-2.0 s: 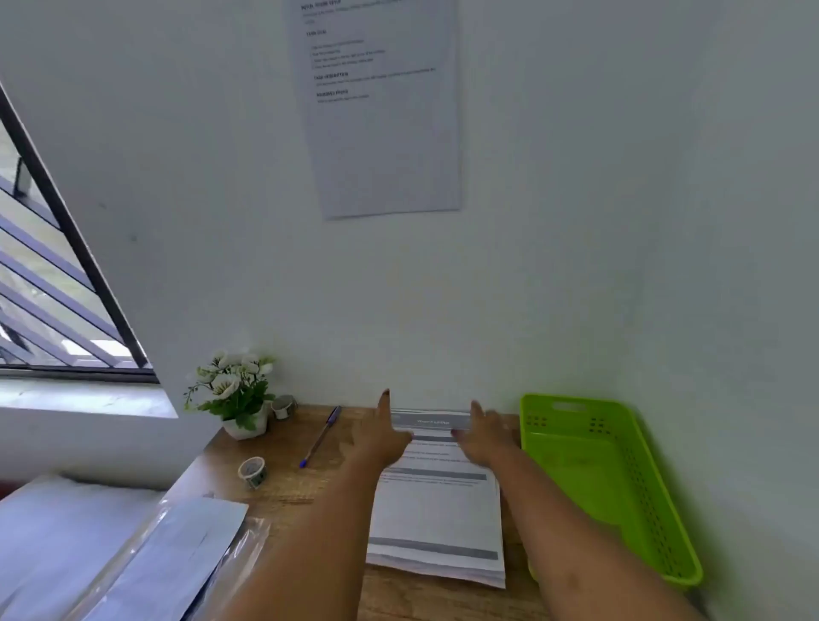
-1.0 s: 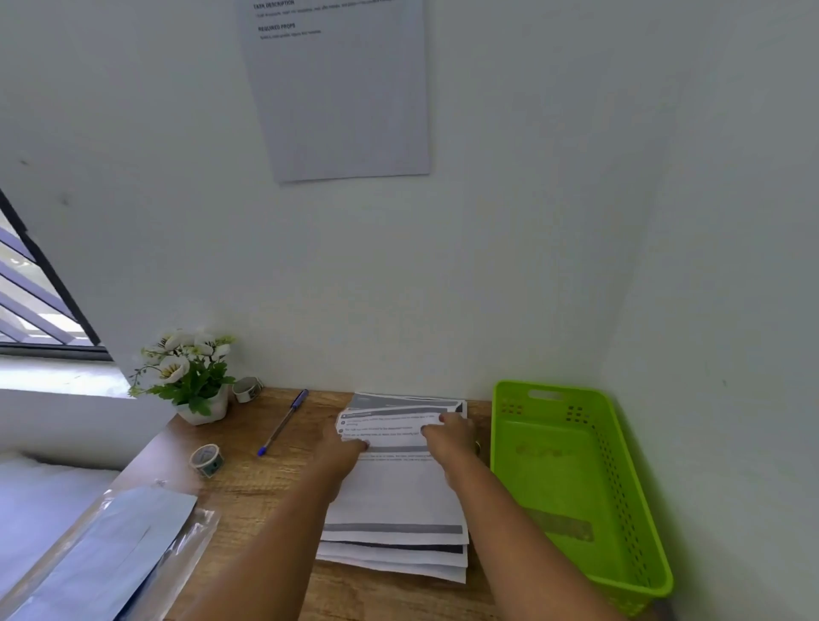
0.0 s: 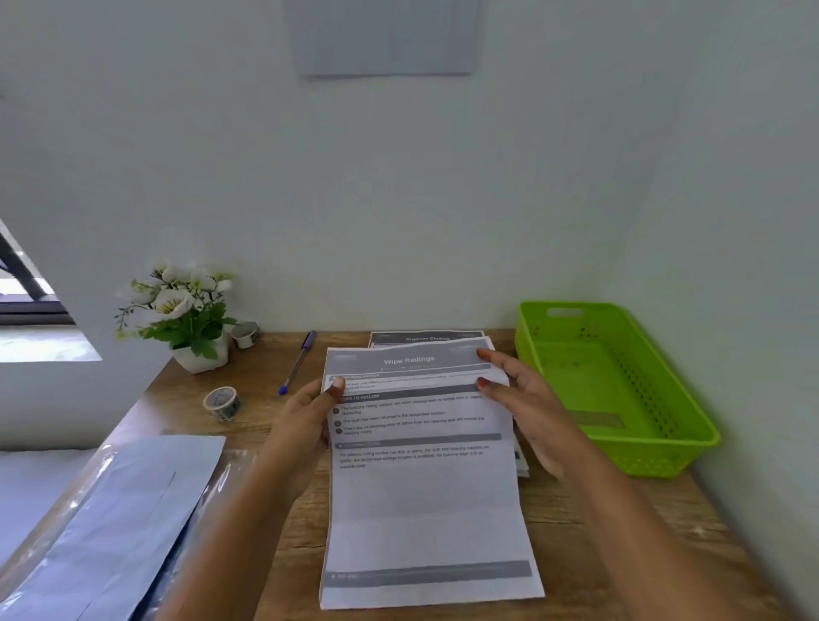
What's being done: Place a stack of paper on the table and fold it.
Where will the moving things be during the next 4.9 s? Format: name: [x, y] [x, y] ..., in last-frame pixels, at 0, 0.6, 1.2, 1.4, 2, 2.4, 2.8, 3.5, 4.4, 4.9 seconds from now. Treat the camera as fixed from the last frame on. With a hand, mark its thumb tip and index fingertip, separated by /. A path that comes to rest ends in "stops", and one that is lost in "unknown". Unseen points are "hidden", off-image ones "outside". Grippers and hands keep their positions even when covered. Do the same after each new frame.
printed paper sheets: [426, 467] [425, 552] [437, 609] [433, 596] [425, 579] outside [426, 607] [414, 581] [414, 610] [422, 601]
left hand: [340, 382]/[358, 384] [326, 436]/[344, 450] [335, 528]/[343, 519] [343, 525]/[316, 489] [342, 489]/[356, 472] [361, 496]/[371, 492] [357, 503]/[349, 547] [368, 516]/[375, 496] [332, 539]/[354, 512] [360, 550]/[392, 538]
right hand: [475, 381]/[474, 350] [517, 431]/[504, 410] [528, 510]/[513, 505] [495, 528]/[509, 475] [508, 484]/[501, 470] [388, 504]/[386, 507] [485, 498]/[487, 504] [429, 493]/[418, 474] [448, 518]/[429, 510] [426, 559]/[428, 524]

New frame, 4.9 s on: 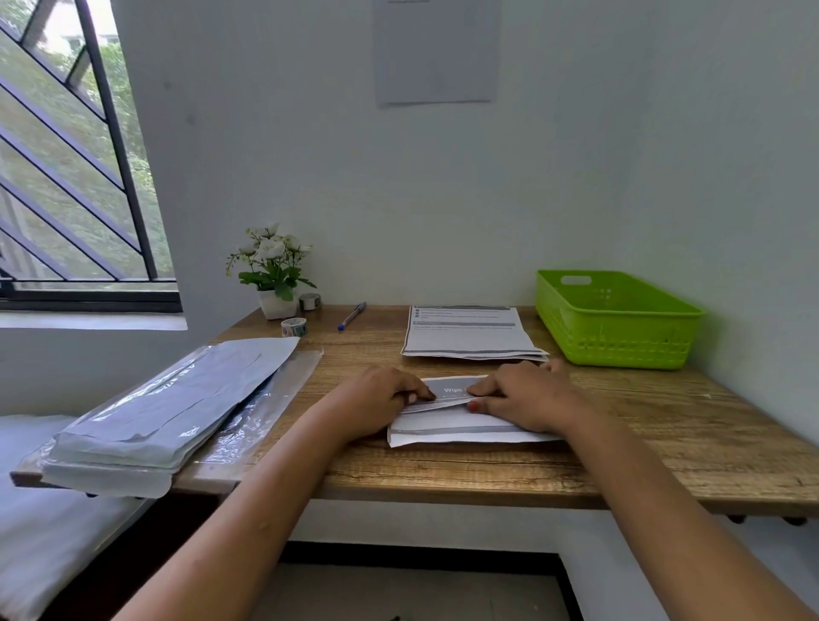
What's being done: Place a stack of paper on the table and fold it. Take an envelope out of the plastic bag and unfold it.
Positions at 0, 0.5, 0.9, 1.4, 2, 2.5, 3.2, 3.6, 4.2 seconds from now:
printed paper sheets: [463, 415] [472, 428] [483, 417] [458, 409] [453, 399] [479, 401] [468, 405] [585, 411] [615, 403]
left hand: [410, 392]/[436, 392] [409, 395]/[436, 378] [410, 386]/[439, 380] [411, 339]/[438, 412] [426, 399]/[410, 349] [422, 409]/[432, 383] [388, 411]/[400, 388] [514, 413]/[506, 389] [395, 362]/[381, 334]
right hand: [465, 396]/[466, 390] [428, 397]/[438, 372] [509, 399]/[526, 370] [484, 445]/[472, 422] [496, 399]/[485, 367] [425, 422]/[433, 389] [508, 423]/[541, 391] [535, 418]/[545, 392] [409, 390]/[408, 347]

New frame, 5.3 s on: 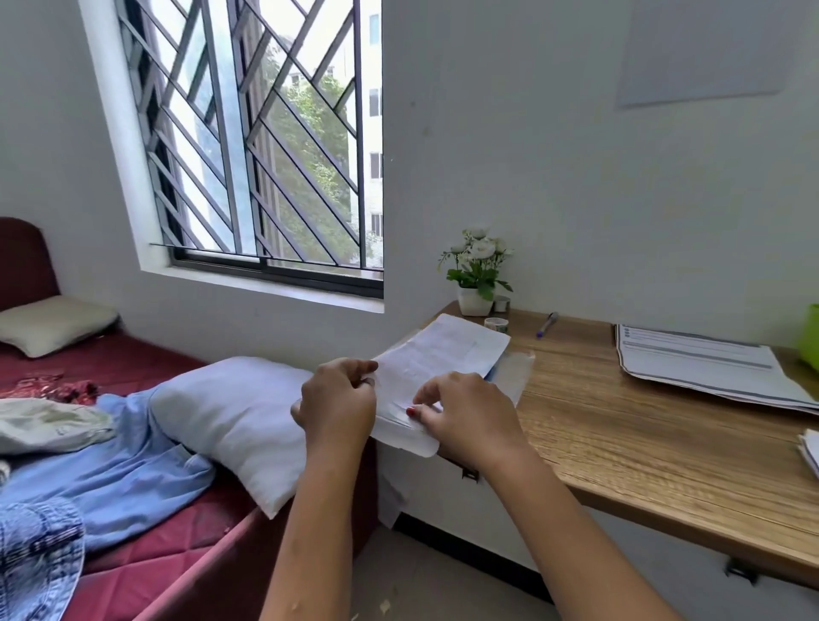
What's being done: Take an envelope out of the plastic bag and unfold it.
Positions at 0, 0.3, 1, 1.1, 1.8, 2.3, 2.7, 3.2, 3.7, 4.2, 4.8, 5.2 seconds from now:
printed paper sheets: [810, 451] [810, 451] [810, 451] [810, 451] [810, 451] [810, 451] [810, 451] [810, 451] [810, 451] [810, 451] [810, 451] outside
white envelope: [433, 369] [437, 351] [550, 326] [600, 350] [618, 399] [620, 396] [626, 394] [678, 358] [645, 410] [633, 407] [627, 388] [618, 392]
left hand: [358, 377]/[375, 361] [367, 369]/[381, 355] [527, 374]/[549, 345] [559, 392]/[582, 371] [704, 449]/[677, 437] [675, 429]/[665, 430] [676, 419]/[672, 421] [719, 369]/[653, 296] [797, 440]/[754, 400] [784, 442]/[755, 437] [710, 394]/[708, 399] [694, 413]/[699, 389]
right hand: [406, 401]/[413, 396] [405, 394]/[417, 378] [581, 362]/[572, 347] [623, 385]/[612, 382] [716, 452]/[690, 451] [694, 455]/[696, 432] [703, 440]/[684, 422] [771, 377]/[781, 366] [779, 453]/outside [780, 446]/[793, 451] [737, 456]/[697, 439] outside

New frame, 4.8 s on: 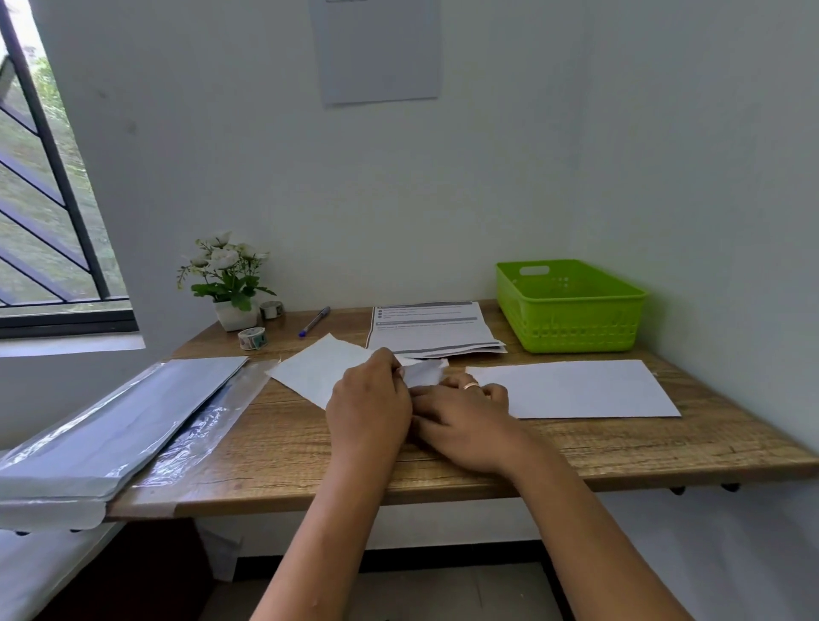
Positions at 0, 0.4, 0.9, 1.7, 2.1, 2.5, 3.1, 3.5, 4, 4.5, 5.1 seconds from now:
printed paper sheets: [569, 389] [569, 397] [542, 395] [471, 454] [476, 443] [482, 441] [434, 402] [435, 402] [428, 396] [430, 393] [421, 393]
white envelope: [348, 371] [347, 376] [347, 380] [336, 378] [340, 376] [340, 380] [352, 374] [349, 376] [339, 377] [334, 382] [334, 384]
left hand: [390, 362]/[393, 365] [386, 381]/[389, 358] [390, 390]/[385, 353] [385, 373]/[389, 360] [404, 385]/[414, 371] [390, 385]/[400, 368] [397, 375]/[404, 362] [392, 371]/[398, 359] stops
right hand: [406, 411]/[388, 403] [500, 403]/[513, 372] [490, 350]/[491, 353] [418, 373]/[430, 357] [411, 382]/[454, 344] [459, 437]/[461, 362] [428, 385]/[438, 368] [451, 402]/[459, 389] [427, 374]/[437, 349] [423, 390]/[424, 368] [413, 402]/[421, 364]

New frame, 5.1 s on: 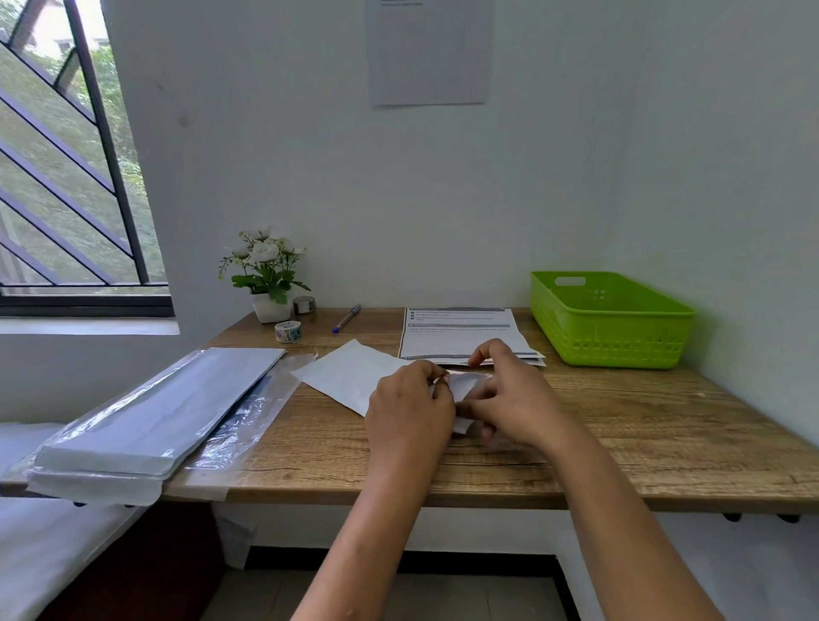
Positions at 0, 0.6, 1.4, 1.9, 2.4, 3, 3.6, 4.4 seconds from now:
white envelope: [377, 382] [377, 382] [384, 392] [385, 392] [387, 394] [367, 427] [378, 322] [422, 416]
left hand: [437, 372]/[438, 365] [442, 381]/[443, 377] [434, 428]/[428, 429] [428, 430]/[445, 419] [484, 461]/[441, 437] [430, 525]/[428, 521] [253, 319]/[256, 309] [402, 405]/[396, 367]
right hand: [456, 405]/[466, 368] [457, 392]/[466, 361] [436, 417]/[446, 380] [464, 405]/[483, 378] [483, 394]/[495, 387] [466, 417]/[485, 418] [477, 334]/[497, 323] [458, 389]/[458, 353]

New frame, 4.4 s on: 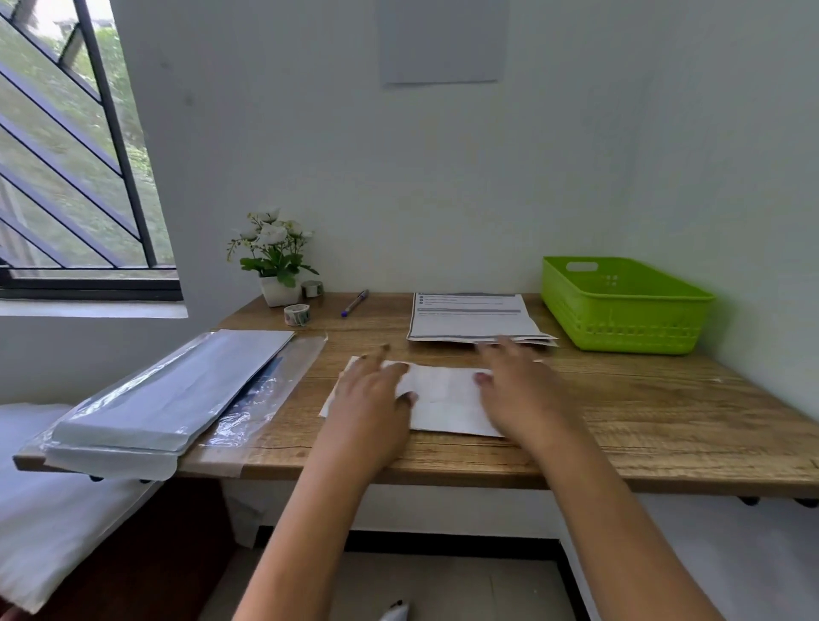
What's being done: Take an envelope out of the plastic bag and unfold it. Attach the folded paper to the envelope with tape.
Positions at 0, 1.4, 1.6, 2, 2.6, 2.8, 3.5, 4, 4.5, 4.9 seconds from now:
white envelope: [435, 398] [452, 399] stops
small tape roll: [297, 315] [297, 315] [297, 315] [293, 314] [373, 302] [427, 299] [455, 323] [454, 321] stops
left hand: [414, 386]/[408, 349] [265, 332]/[266, 317] [268, 336]/[269, 322] [269, 331]/[271, 310] [370, 307]/[375, 300] [435, 320]/[430, 315] [460, 336]/[451, 331] [455, 342]/[444, 335] [446, 340]/[445, 329] [433, 321]/[455, 309]
right hand: [471, 371]/[471, 336] [321, 341]/[318, 316] [320, 336]/[311, 313] [309, 323]/[296, 312] [377, 303]/[377, 297] [439, 307]/[436, 287] [459, 318]/[456, 309] [461, 312]/[459, 311] [450, 331]/[448, 298] [454, 330]/[461, 286]

